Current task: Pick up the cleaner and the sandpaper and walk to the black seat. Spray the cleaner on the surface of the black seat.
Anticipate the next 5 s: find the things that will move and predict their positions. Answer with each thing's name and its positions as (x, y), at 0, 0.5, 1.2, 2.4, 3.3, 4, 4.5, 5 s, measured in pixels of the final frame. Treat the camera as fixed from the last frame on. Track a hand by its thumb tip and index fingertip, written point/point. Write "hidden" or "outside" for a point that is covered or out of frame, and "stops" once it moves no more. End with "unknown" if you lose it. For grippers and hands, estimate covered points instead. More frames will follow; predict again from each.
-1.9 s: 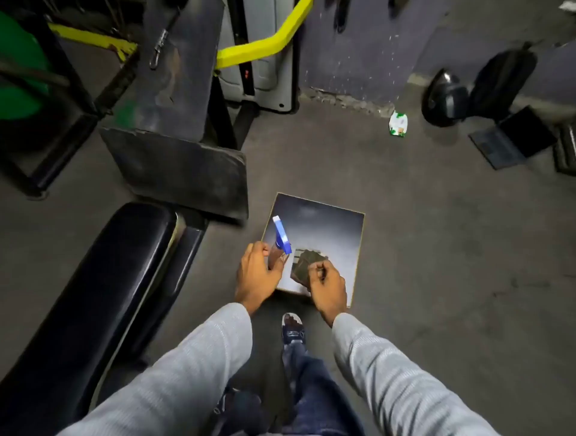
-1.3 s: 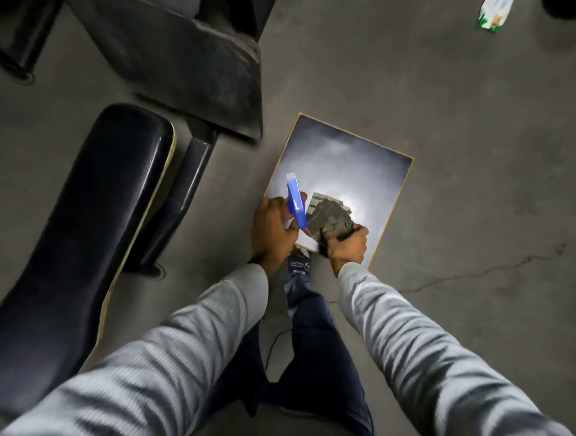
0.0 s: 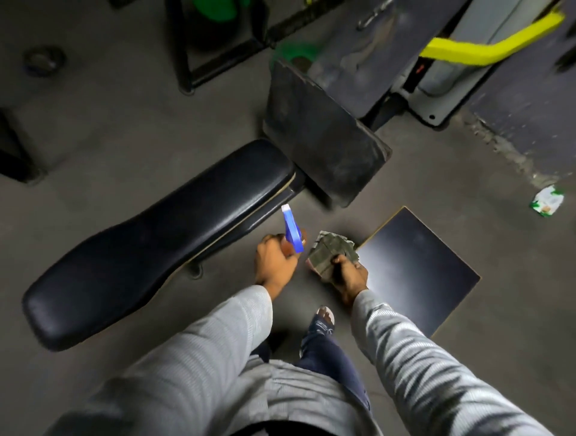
orange spray bottle with blue trigger: (291, 240) (158, 240) (122, 213) (120, 229) (79, 269) (91, 269) (73, 288) (75, 320)
folded olive-green sandpaper: (330, 254) (207, 226) (187, 207) stops
left hand: (303, 242)/(291, 251) (166, 250)/(159, 254) (127, 208)/(131, 220) (136, 232)/(129, 233) (101, 284)/(67, 313) (94, 290)/(70, 305) (69, 277)/(67, 283) (73, 303)/(74, 309)
right hand: (331, 262)/(332, 260) (212, 231)/(214, 226) (186, 207)/(189, 200) (97, 233)/(100, 222) (47, 278)/(65, 273) (55, 280)/(75, 274) (25, 312)/(53, 284) (119, 291)/(108, 263)

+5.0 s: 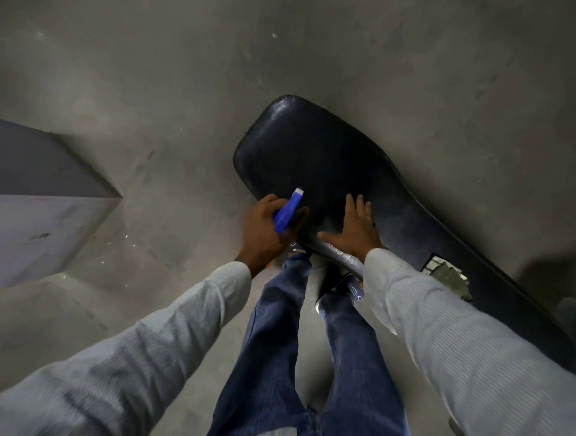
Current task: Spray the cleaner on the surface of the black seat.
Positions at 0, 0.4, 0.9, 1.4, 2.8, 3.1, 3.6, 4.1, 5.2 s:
orange spray bottle with blue trigger: (281, 227) (266, 245) (276, 262) (288, 268) (326, 268) (340, 267) (336, 269) (323, 274) (310, 240)
left hand: (302, 212)/(294, 216) (280, 217)/(277, 230) (288, 254)/(286, 256) (307, 265)/(303, 262) (347, 268)/(342, 266) (361, 271)/(353, 269) (357, 273)/(352, 268) (342, 272)/(334, 273) (328, 234)/(321, 235)
right hand: (319, 236)/(350, 196) (319, 244)/(350, 197) (322, 245)/(349, 196) (358, 260)/(393, 223) (368, 269)/(403, 228) (371, 269)/(411, 237) (378, 262)/(411, 246) (370, 262)/(402, 248) (382, 237)/(412, 223)

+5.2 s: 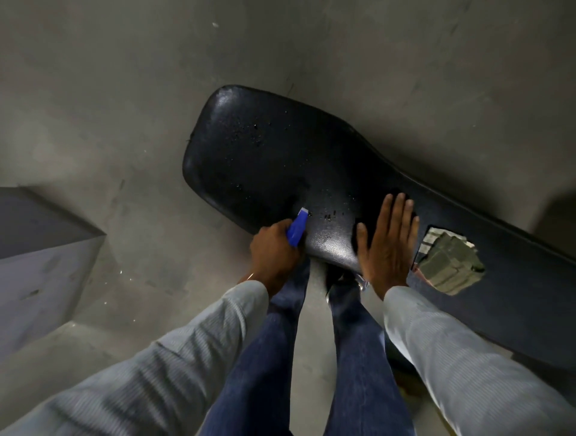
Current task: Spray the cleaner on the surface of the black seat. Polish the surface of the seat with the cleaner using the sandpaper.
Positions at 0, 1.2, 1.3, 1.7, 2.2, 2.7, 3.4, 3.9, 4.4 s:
orange spray bottle with blue trigger: (286, 243) (364, 250) (383, 251) (514, 267) (526, 281) (530, 289) stops
folded olive-green sandpaper: (448, 261) (441, 265) (442, 271) (487, 316) (470, 330) (441, 309) (385, 260) (367, 236) (380, 250)
left hand: (303, 233)/(297, 236) (404, 258)/(392, 262) (432, 264)/(417, 267) outside outside (483, 290)/(483, 256) (364, 255)/(362, 253) (313, 245)/(304, 226) (320, 214)/(317, 185)
right hand: (365, 222)/(397, 198) (433, 267)/(463, 254) (438, 272)/(459, 264) (485, 319)/(498, 325) (473, 325)/(475, 326) (446, 289)/(438, 287) (392, 259)/(404, 237) (344, 262)/(348, 231) (350, 258)/(371, 231)

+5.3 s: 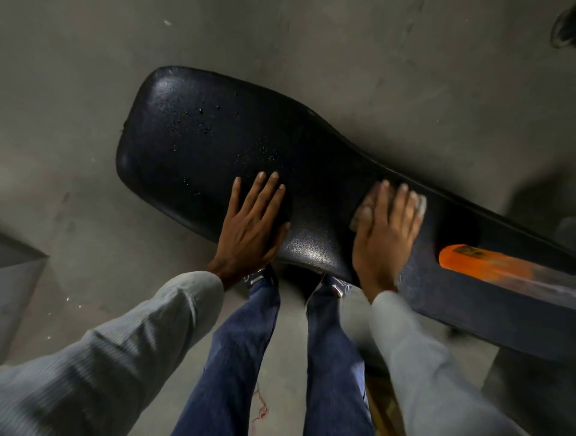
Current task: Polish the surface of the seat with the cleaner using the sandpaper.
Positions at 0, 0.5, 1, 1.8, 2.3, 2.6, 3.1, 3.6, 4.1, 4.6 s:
folded olive-green sandpaper: (387, 211) (370, 199) (324, 207) (269, 190) (284, 171) (270, 121) (262, 113) (225, 114) (194, 129) (205, 144)
left hand: (284, 217)/(276, 183) (277, 218)/(271, 185) (300, 212)/(294, 178) (302, 210)/(298, 176) (311, 197)/(317, 164) (305, 136)/(302, 103) (297, 129)/(291, 91) (259, 119)/(243, 87) (224, 133)/(206, 99) (238, 156)/(228, 122)
right hand: (374, 209)/(394, 185) (355, 197)/(369, 168) (331, 210)/(336, 179) (336, 186)/(348, 156) (343, 185)/(370, 163) (342, 185)/(368, 162) (341, 186)/(368, 161) (339, 185)/(366, 162) (302, 169)/(317, 140) (302, 170)/(316, 140)

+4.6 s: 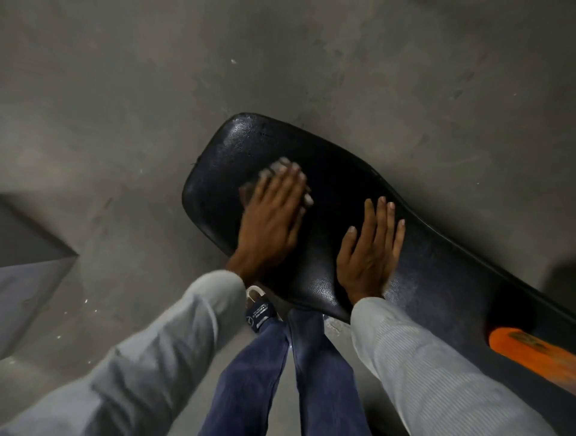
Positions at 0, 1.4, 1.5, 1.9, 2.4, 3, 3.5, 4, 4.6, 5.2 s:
folded olive-green sandpaper: (274, 191) (217, 180) (253, 198) (210, 178) (241, 205) (261, 195) (324, 190) (342, 188) (408, 246) (440, 263)
left hand: (303, 206)/(299, 173) (241, 172)/(216, 151) (284, 203)/(265, 175) (228, 166)/(203, 151) (268, 213)/(256, 183) (289, 211)/(283, 178) (356, 211)/(353, 177) (316, 187)/(313, 157) (369, 220)/(374, 190) (368, 222)/(374, 189)
right hand: (360, 226)/(379, 201) (361, 226)/(379, 200) (360, 226)/(379, 200) (360, 226)/(379, 200) (359, 226)/(379, 200) (360, 225)/(378, 201) (355, 227)/(377, 202) (325, 189)/(336, 160) (405, 241)/(427, 219) (439, 259)/(462, 242)

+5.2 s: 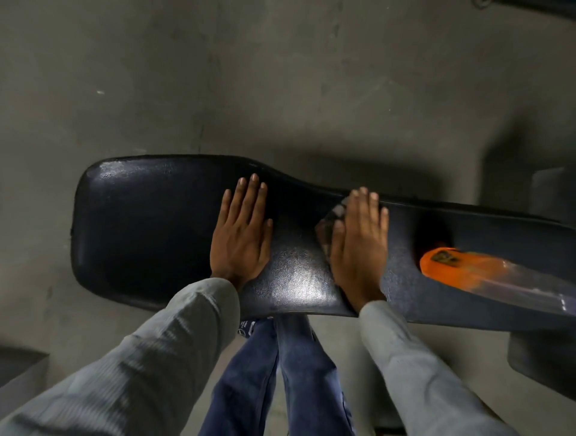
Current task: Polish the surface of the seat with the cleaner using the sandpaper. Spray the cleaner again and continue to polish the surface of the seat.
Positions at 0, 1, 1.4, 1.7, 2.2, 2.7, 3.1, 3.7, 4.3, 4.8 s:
orange spray bottle with blue trigger: (507, 280) (507, 280) (507, 280) (507, 280) (518, 263) (473, 269) (452, 311) (381, 346) (375, 379) (405, 362)
folded olive-green sandpaper: (347, 225) (312, 227) (323, 237) (323, 242) stops
left hand: (265, 218)/(257, 183) (270, 222)/(260, 184) (306, 233)/(302, 207) (363, 275)/(368, 250) (350, 281)/(354, 255) (350, 283)/(354, 254) (336, 270)/(351, 236) (325, 265)/(341, 228) (324, 264)/(341, 229) (367, 275)/(365, 241)
right hand: (345, 221)/(361, 194) (314, 220)/(315, 202) (372, 263)/(368, 250) (474, 308)/(477, 310) outside (489, 266)/(499, 254) (472, 282)/(482, 315) (392, 300)/(391, 328) (387, 331)/(381, 345) (418, 314)/(418, 341)

